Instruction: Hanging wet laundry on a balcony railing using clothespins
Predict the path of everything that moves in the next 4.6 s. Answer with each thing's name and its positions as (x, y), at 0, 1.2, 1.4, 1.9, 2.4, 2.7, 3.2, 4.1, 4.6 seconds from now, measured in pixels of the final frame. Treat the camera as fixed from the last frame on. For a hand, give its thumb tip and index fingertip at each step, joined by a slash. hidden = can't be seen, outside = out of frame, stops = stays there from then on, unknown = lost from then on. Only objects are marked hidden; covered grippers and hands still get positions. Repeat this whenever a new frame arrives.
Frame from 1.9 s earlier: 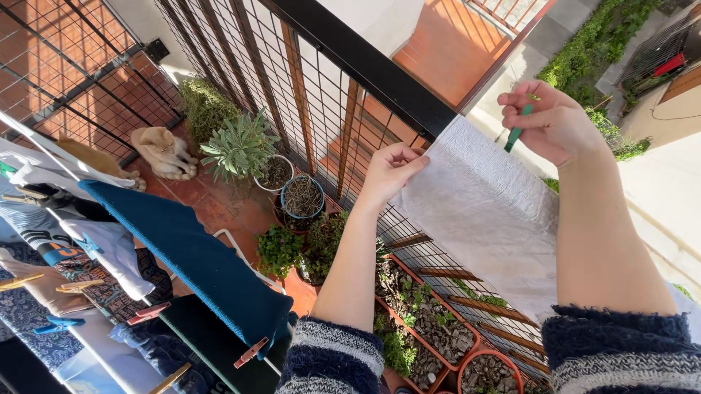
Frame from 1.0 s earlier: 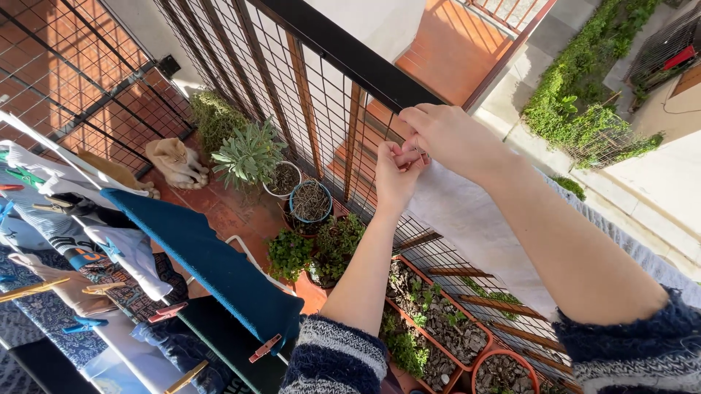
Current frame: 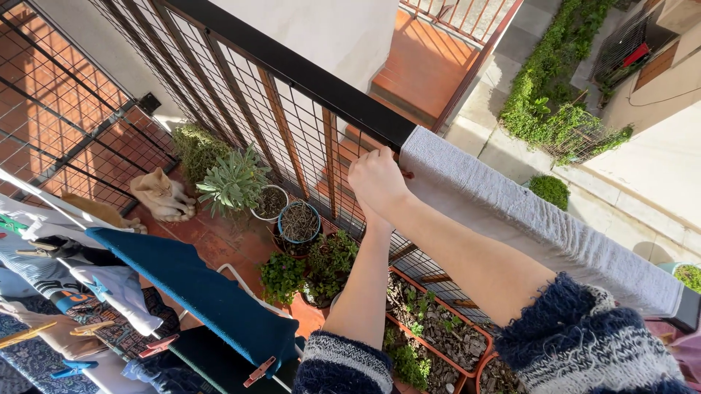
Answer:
white towel: (515, 219) (517, 235) (547, 256) (539, 256) (539, 256) (539, 256) (539, 256) (538, 259) (559, 268)
red clothespin: hidden hidden hidden (594, 300) (594, 300) (594, 300) (594, 300) (597, 316) (599, 345)
left hand: (391, 164)/(374, 153) (432, 175)/(436, 171) (555, 234)/(556, 196) (548, 242)/(556, 221) (556, 268)/(565, 234) (533, 345)/(536, 340) (610, 303)/(588, 298) (595, 310)/(575, 305) (627, 271)/(628, 267)
right hand: (367, 168)/(371, 172) (587, 246)/(581, 245) (587, 274)/(588, 246) (613, 316)/(641, 281) (693, 310)/(699, 297) (639, 350)/(644, 360) (612, 329)/(623, 328) (618, 332)/(620, 332) (612, 365)/(617, 362)

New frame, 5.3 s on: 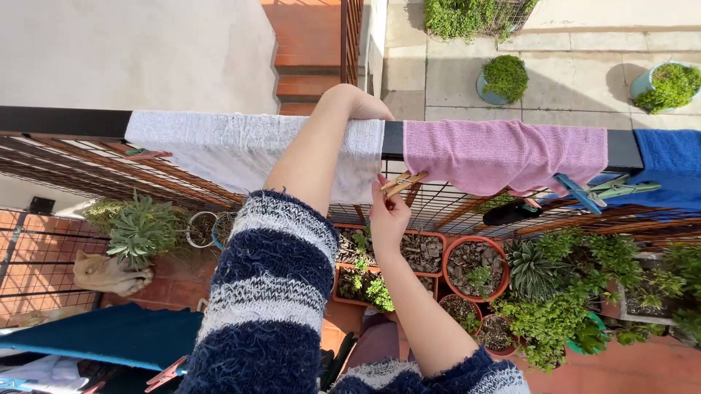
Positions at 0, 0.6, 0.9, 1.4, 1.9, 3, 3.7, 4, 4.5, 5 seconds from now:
red clothespin: (382, 182) (387, 202) (389, 202) (390, 199) (381, 200) (385, 198) (395, 201) (395, 203) (389, 201) (383, 213)
left hand: (401, 134)/(388, 140) (402, 137)/(389, 154) (411, 134)/(391, 150) (404, 133)/(389, 148) (396, 134)/(385, 148) (399, 124)/(388, 140) (365, 192)/(371, 189) (384, 212)/(378, 191) (386, 182)/(384, 175) (392, 193)/(375, 172)

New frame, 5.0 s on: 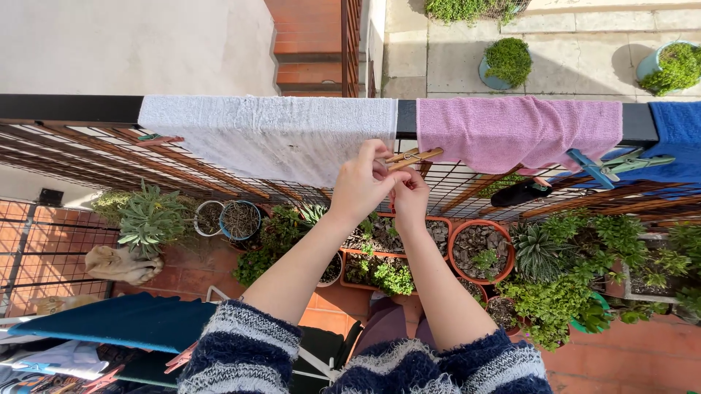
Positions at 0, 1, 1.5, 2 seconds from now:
red clothespin: (393, 195) (398, 191) (399, 213) (408, 176)
left hand: (405, 172)/(388, 152) (374, 170)/(373, 172) (374, 167)/(372, 171) (373, 163)/(369, 169)
right hand: (395, 173)/(390, 173) (391, 172)/(386, 169) (401, 189)/(398, 182) (419, 185)/(429, 184)

